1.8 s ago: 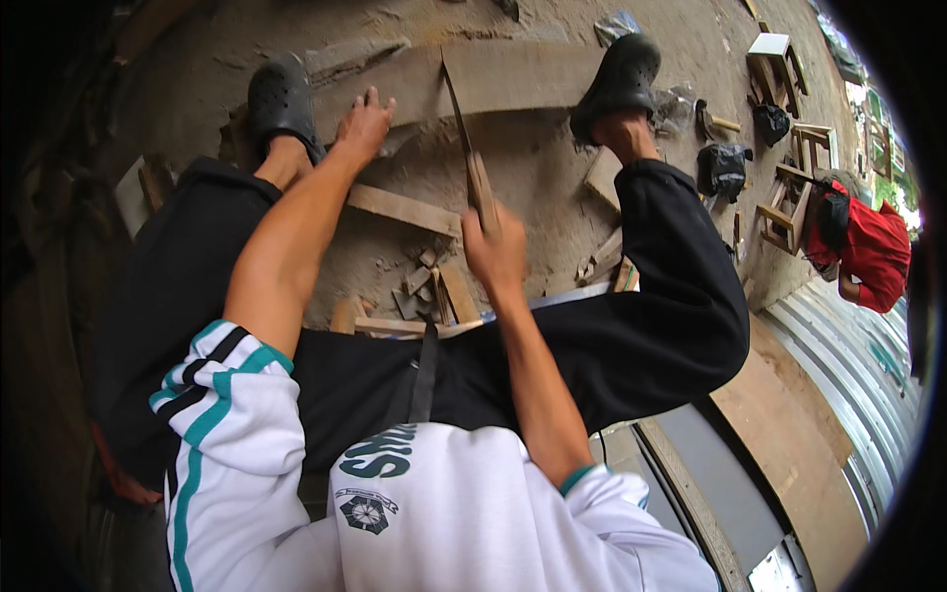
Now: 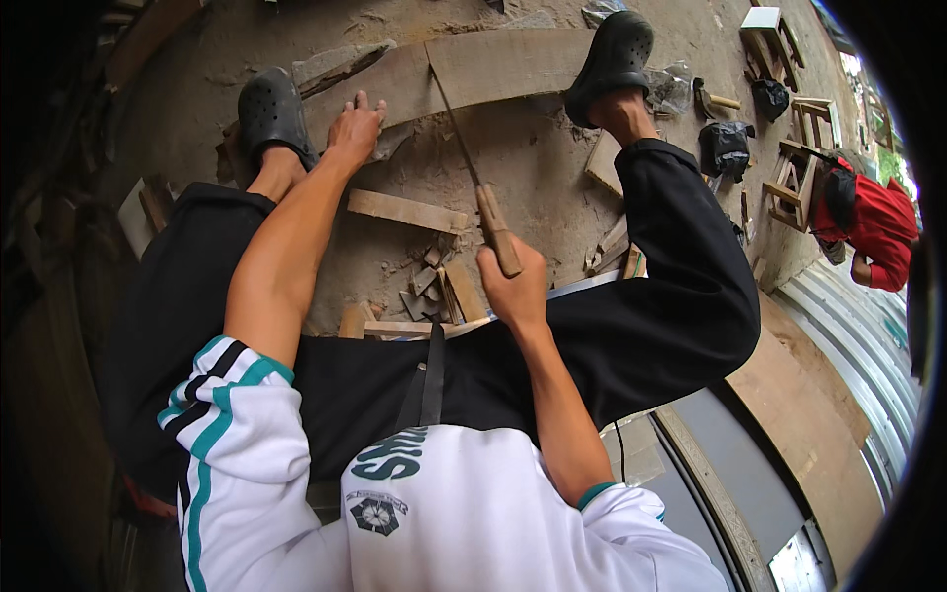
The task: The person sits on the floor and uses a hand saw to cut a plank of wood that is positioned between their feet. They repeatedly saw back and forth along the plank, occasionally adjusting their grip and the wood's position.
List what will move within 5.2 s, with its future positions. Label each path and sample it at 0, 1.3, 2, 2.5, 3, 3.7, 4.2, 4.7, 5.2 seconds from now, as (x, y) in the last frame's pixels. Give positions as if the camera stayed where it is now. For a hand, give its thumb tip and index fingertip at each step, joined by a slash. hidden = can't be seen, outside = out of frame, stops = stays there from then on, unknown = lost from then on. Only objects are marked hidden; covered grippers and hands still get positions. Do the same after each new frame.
hand saw with wooden handle: (478, 184) (482, 196) (478, 163) (470, 156) (493, 219) (562, 193) (542, 189) (528, 177) (490, 165)
left hand: (371, 127)/(384, 102) (370, 127)/(384, 102) (371, 124)/(388, 101) (373, 127)/(387, 104) (370, 129)/(381, 103) (455, 103)/(432, 58) (442, 92)/(417, 52) (427, 144)/(435, 114) (387, 135)/(382, 100)
right hand: (484, 232)/(489, 240) (485, 233)/(488, 236) (486, 226)/(489, 233) (475, 218)/(480, 225) (503, 288)/(508, 289) (560, 280)/(564, 270) (547, 267)/(553, 261) (541, 249)/(555, 242) (497, 225)/(513, 227)

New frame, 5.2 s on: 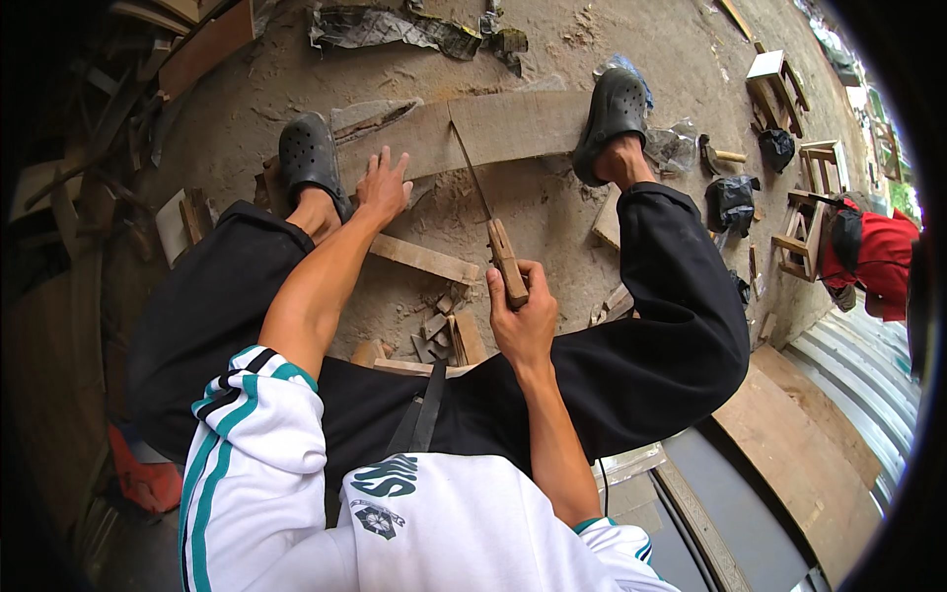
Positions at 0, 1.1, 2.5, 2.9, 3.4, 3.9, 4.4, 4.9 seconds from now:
hand saw with wooden handle: (490, 216) (521, 239) (463, 198) (441, 207) (449, 168) (470, 152) (465, 160) (472, 155)
long wide plank with a cracked edge: (445, 135) (445, 135) (445, 135) (445, 135) (445, 135) (427, 146) (404, 123) (403, 122)
short wooden block: (422, 259) (422, 259) (424, 255) (418, 252) (416, 221) (422, 201) (422, 202) (423, 180)
left hand: (408, 186)/(405, 154) (411, 214)/(402, 180) (405, 234)/(365, 242) (412, 235)/(379, 237) (395, 208)/(389, 209) (329, 177)/(327, 204) (305, 157)/(308, 169) (304, 157)/(308, 169)
right hand: (494, 270)/(509, 273) (534, 305)/(544, 316) (459, 298)/(472, 274) (455, 282)/(457, 276) (446, 243)/(455, 237) (449, 231)/(464, 224) (445, 238)/(457, 232) (418, 215)/(443, 209)

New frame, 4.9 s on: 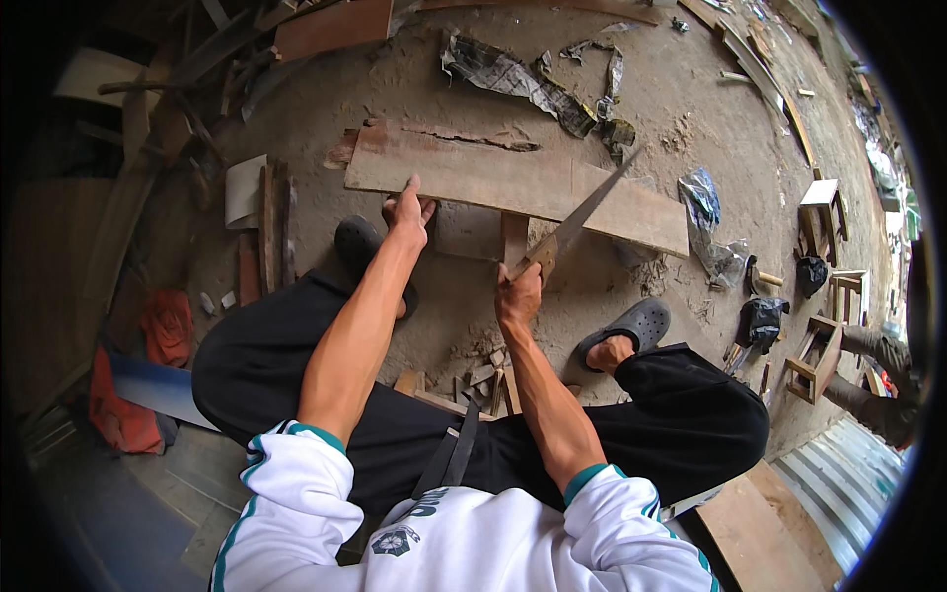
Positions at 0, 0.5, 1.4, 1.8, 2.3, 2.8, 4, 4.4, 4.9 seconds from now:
hand saw with wooden handle: (567, 229) (604, 270) (550, 229) (539, 229) (562, 224) (574, 234) (713, 245) (705, 246) (700, 266)
long wide plank with a cracked edge: (518, 179) (522, 191) (526, 195) (527, 195) (526, 192) (522, 196) (519, 201) (510, 200) (502, 194)
short wooden block: (515, 237) (501, 252) (499, 255) (505, 251) (518, 245) (518, 251) (537, 251) (528, 245) (511, 240)
left hand: (416, 176)/(413, 188) (414, 198)/(414, 202) (467, 203)/(472, 216) (462, 203)/(472, 214) (460, 196)/(472, 202) (458, 206)/(470, 212) (462, 194)/(484, 196) (553, 257)/(499, 233) (518, 259)/(487, 232)
right hand: (503, 267)/(527, 269) (536, 300)/(554, 308) (483, 297)/(510, 289) (490, 292)/(504, 287) (504, 274)/(522, 275) (518, 274)/(539, 280) (648, 248)/(677, 260) (644, 249)/(671, 263) (650, 239)/(669, 258)

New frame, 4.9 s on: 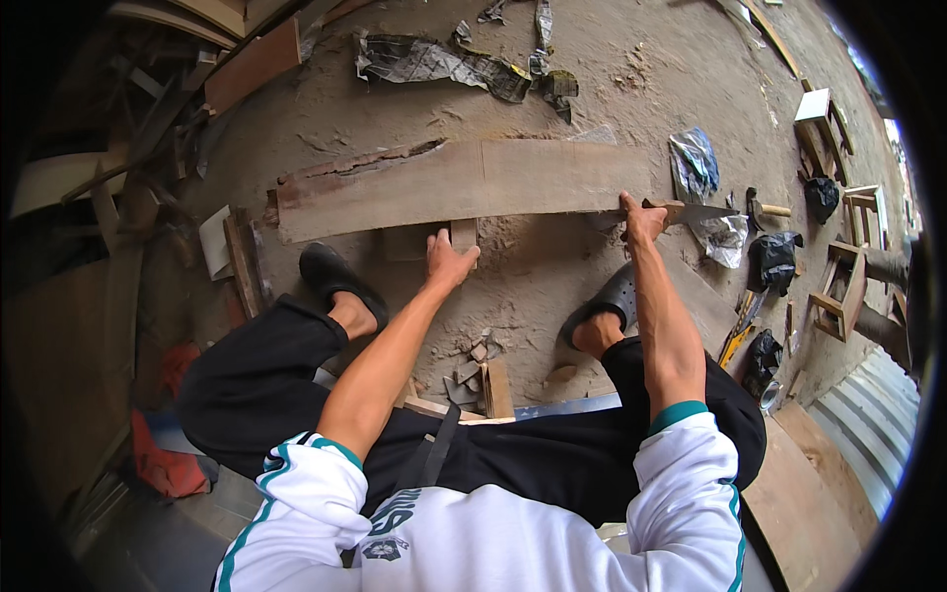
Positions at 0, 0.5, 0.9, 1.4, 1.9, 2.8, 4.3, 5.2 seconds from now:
hand saw with wooden handle: (687, 213) (697, 206) (708, 204) (684, 207) (638, 216) (486, 223) (295, 315) (311, 263)
long wide plank with a cracked edge: (462, 179) (476, 176) (483, 168) (479, 169) (461, 147) stops
blue-gray concrete chunk: hidden hidden hidden hidden hidden hidden (332, 371) (273, 327)
left hand: (475, 251)/(441, 229) (450, 230)/(410, 204) (440, 231)/(407, 202) (456, 223)/(437, 225) (458, 223)/(442, 221) (406, 274)/(412, 276) (331, 370)/(326, 374) (267, 334)/(271, 350)
right hand: (623, 195)/(650, 210) (633, 193)/(662, 207) (655, 192)/(678, 201) (652, 206)/(668, 212) (587, 257)/(611, 257) (483, 312)/(501, 293) (350, 354)/(351, 339) (335, 312)/(352, 278)

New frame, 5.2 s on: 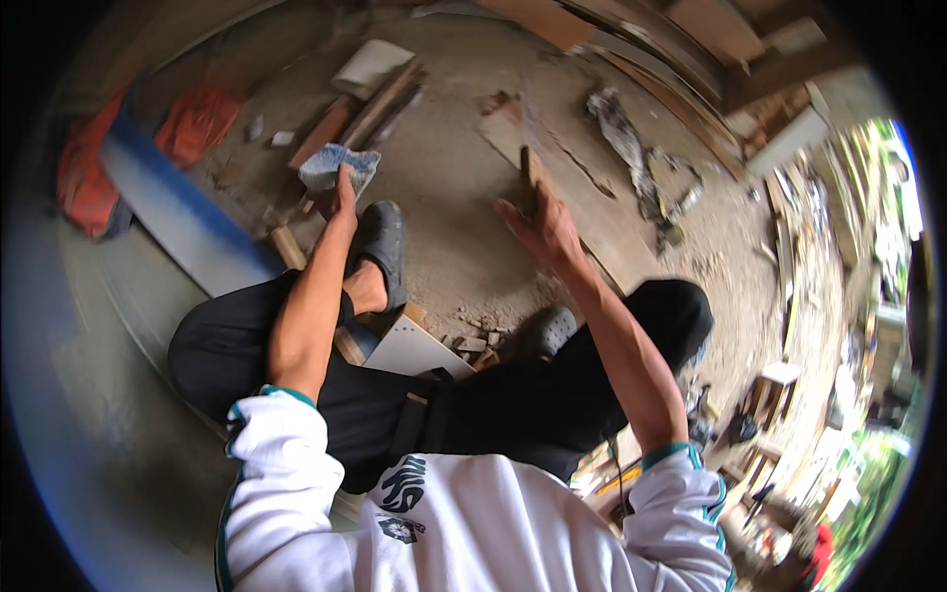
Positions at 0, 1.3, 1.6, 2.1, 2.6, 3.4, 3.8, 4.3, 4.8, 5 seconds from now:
hand saw with wooden handle: (528, 167) (699, 386) (693, 391) (683, 340) (669, 350) (692, 354) (677, 346) stops
long wide plank with a cracked edge: (580, 200) (570, 225) (580, 231) (591, 229) (583, 228) (589, 226) (577, 225) stops
short wooden block: (569, 255) (569, 255) (569, 255) (569, 255) (569, 255) (577, 252) (566, 243) (572, 241) (565, 229) (553, 221)
blue-gray concrete chunk: (339, 169) (679, 353) (673, 360) (659, 319) (648, 321) (655, 314) stops
left hand: (354, 165)/(323, 182) (619, 277)/(599, 286) (619, 269)/(613, 276) (624, 260)/(619, 269) (623, 269)/(611, 275) (600, 264)/(580, 256) (565, 263)/(536, 226) (551, 253)/(540, 228) (540, 242)/(532, 220) (526, 233)/(516, 211)
right hand: (506, 210)/(534, 204) (662, 358)/(666, 379) (659, 362)/(662, 386) (667, 319)/(665, 333) (652, 332)/(652, 342) (675, 332)/(674, 350) (662, 322)/(663, 340) stops

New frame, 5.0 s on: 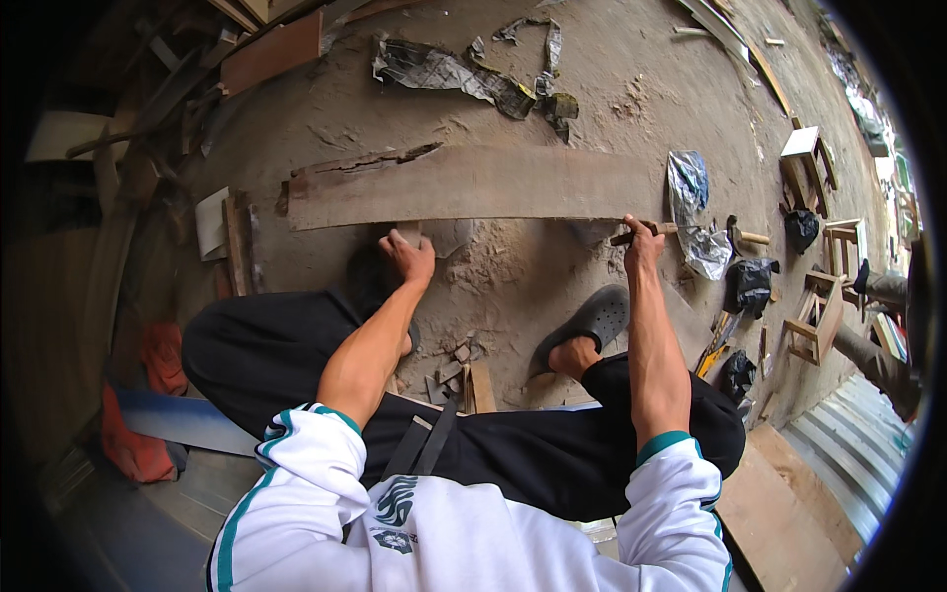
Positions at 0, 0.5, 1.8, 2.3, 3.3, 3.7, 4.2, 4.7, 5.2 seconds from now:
hand saw with wooden handle: (663, 228) (670, 232) (694, 239) (511, 216) (507, 242) (507, 247) (506, 262) (506, 263) (507, 248)
short wooden block: (408, 234) (385, 241) (396, 256) stops
left hand: (423, 240)/(397, 231) (400, 248)/(373, 242) (471, 240)/(468, 199) (466, 236)/(472, 193) (464, 194)/(454, 173) (484, 155)/(474, 151) (484, 152)/(471, 144) (474, 151)/(454, 150) (473, 147)/(457, 153)
right hand: (628, 218)/(642, 222) (636, 219)/(649, 223) (661, 233)/(665, 245) (511, 267)/(513, 279) (497, 292)/(509, 320) (490, 295)/(500, 325) (495, 308)/(503, 335) (495, 305)/(500, 330) (507, 290)/(506, 318)

